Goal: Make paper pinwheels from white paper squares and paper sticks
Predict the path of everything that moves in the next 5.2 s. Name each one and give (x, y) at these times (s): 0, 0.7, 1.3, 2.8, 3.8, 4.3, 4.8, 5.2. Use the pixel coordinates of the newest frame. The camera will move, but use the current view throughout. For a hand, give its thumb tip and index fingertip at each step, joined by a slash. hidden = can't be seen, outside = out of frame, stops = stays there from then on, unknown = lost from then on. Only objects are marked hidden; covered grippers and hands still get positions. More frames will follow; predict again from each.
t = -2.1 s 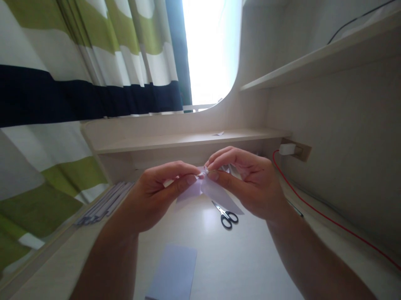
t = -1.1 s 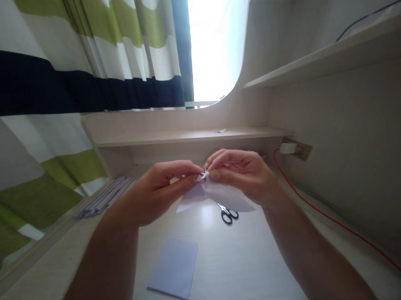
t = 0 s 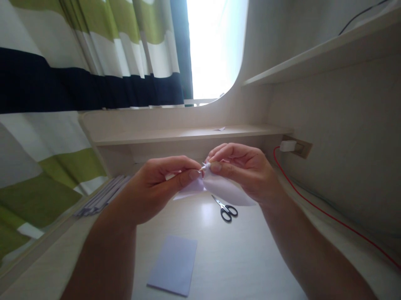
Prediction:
white paper pinwheel head: (208, 181) (204, 179) (196, 182) (202, 166) (205, 160) (203, 157) stops
left hand: (201, 175)/(208, 177) (199, 175)/(187, 175) (197, 173)/(196, 171) (195, 157)/(197, 150) (199, 158)/(202, 151) (196, 155)/(204, 150) (197, 158)/(206, 153) (195, 158)/(205, 153)
right hand: (211, 170)/(212, 165) (208, 172)/(207, 166) (203, 171)/(202, 172) (211, 154)/(214, 153) (209, 157)/(210, 155) stops

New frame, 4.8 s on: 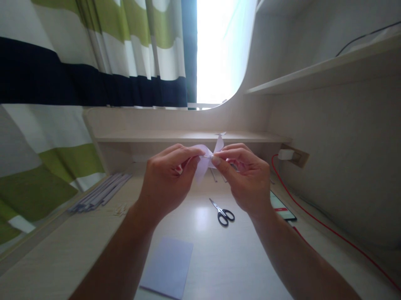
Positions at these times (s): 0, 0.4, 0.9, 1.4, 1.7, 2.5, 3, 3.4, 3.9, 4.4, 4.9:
left hand: (200, 160)/(209, 155) (199, 160)/(208, 156) (200, 159)/(210, 155) (200, 161)/(209, 154) (201, 160)/(202, 152) (196, 156)/(198, 152) (202, 160)/(205, 155) (194, 158)/(198, 155) (202, 160)/(203, 156) stops

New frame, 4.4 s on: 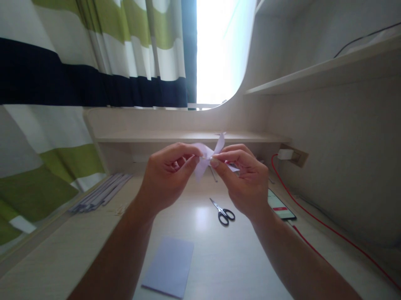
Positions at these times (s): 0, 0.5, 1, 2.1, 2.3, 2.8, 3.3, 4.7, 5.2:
white paper pinwheel head: (207, 158) (205, 164) (206, 165) (204, 161) (204, 160) (200, 158) (199, 160) hidden hidden
right hand: (212, 161)/(213, 160) (212, 162)/(213, 160) (213, 162)/(213, 161) (210, 160)/(211, 157) (210, 160)/(212, 158) (207, 158)/(208, 156) (205, 157)/(206, 156) unknown

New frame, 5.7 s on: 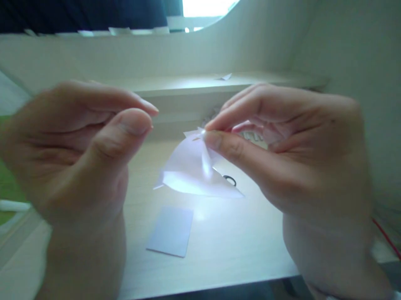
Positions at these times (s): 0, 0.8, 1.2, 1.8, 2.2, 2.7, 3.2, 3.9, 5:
white paper pinwheel head: (195, 165) (205, 115) (198, 123) (197, 129) (197, 130) (198, 130) (197, 133) (195, 146) (202, 103)
left hand: (143, 111)/(152, 108) (186, 126)/(192, 116) (186, 127)/(196, 116) (189, 130)/(198, 121) (187, 132)/(198, 123) (186, 131)/(197, 124) (190, 131)/(202, 124) (191, 134)/(201, 132) (200, 125)/(173, 97)
right hand: (208, 136)/(206, 136) (220, 116)/(221, 109) (209, 128)/(208, 115) (211, 127)/(210, 118) (211, 127)/(210, 121) (210, 128)/(209, 121) (209, 130)/(205, 124) (201, 137)/(201, 136) (223, 110)/(226, 106)

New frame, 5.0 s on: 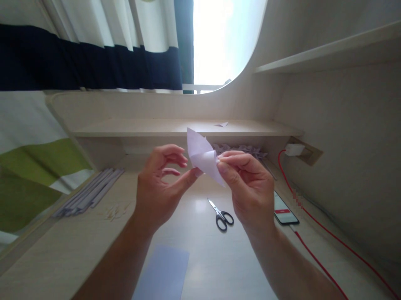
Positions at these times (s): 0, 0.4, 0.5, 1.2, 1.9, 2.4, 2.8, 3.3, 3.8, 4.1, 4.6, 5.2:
white paper pinwheel head: (205, 157) (200, 165) (200, 167) (201, 167) (206, 169) (210, 171) (208, 172) (209, 173) (211, 173) (213, 174) stops
left hand: (202, 172)/(185, 151) (202, 175)/(202, 165) (204, 175)/(204, 168) (198, 167)/(204, 163) (197, 170)/(197, 165) (200, 178)/(204, 167) (197, 179)/(200, 167) (197, 176)/(201, 167) (198, 178)/(204, 167) (200, 179)/(204, 169) (204, 184)/(202, 175) (201, 178)/(200, 171)
right hand: (219, 165)/(221, 164) (215, 169)/(216, 168) (214, 170)/(213, 171) (212, 175)/(208, 177) (208, 169)/(207, 168) (212, 168)/(206, 170) (215, 167)/(202, 164) (214, 165)/(208, 165) (213, 170)/(209, 167) (210, 172)/(208, 168) (216, 174)/(211, 170) (214, 172)/(212, 169)

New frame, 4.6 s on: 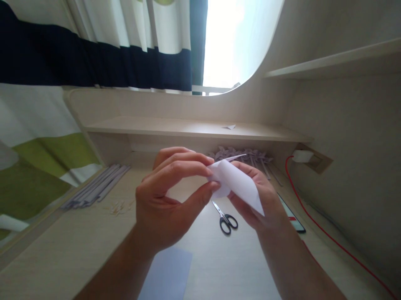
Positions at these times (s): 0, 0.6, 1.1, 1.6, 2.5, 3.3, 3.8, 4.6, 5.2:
white paper pinwheel head: (229, 178) (230, 178) (229, 178) (227, 174) (208, 204) (209, 233) (217, 220) (213, 216) (205, 233)
left hand: (219, 185)/(220, 175) (216, 178)/(219, 171) (211, 176)/(217, 171) (214, 177)/(218, 171) (200, 202)/(200, 201) (201, 233)/(205, 233) (214, 214)/(216, 215) (198, 202)/(201, 192) (127, 166)/(123, 165)
right hand: (232, 176)/(225, 172) (231, 174)/(226, 170) (231, 177)/(226, 173) (224, 174)/(225, 177) (206, 206)/(208, 204) (213, 236)/(212, 239) (218, 218)/(214, 223) (217, 217)/(211, 219) (206, 231)/(204, 239)

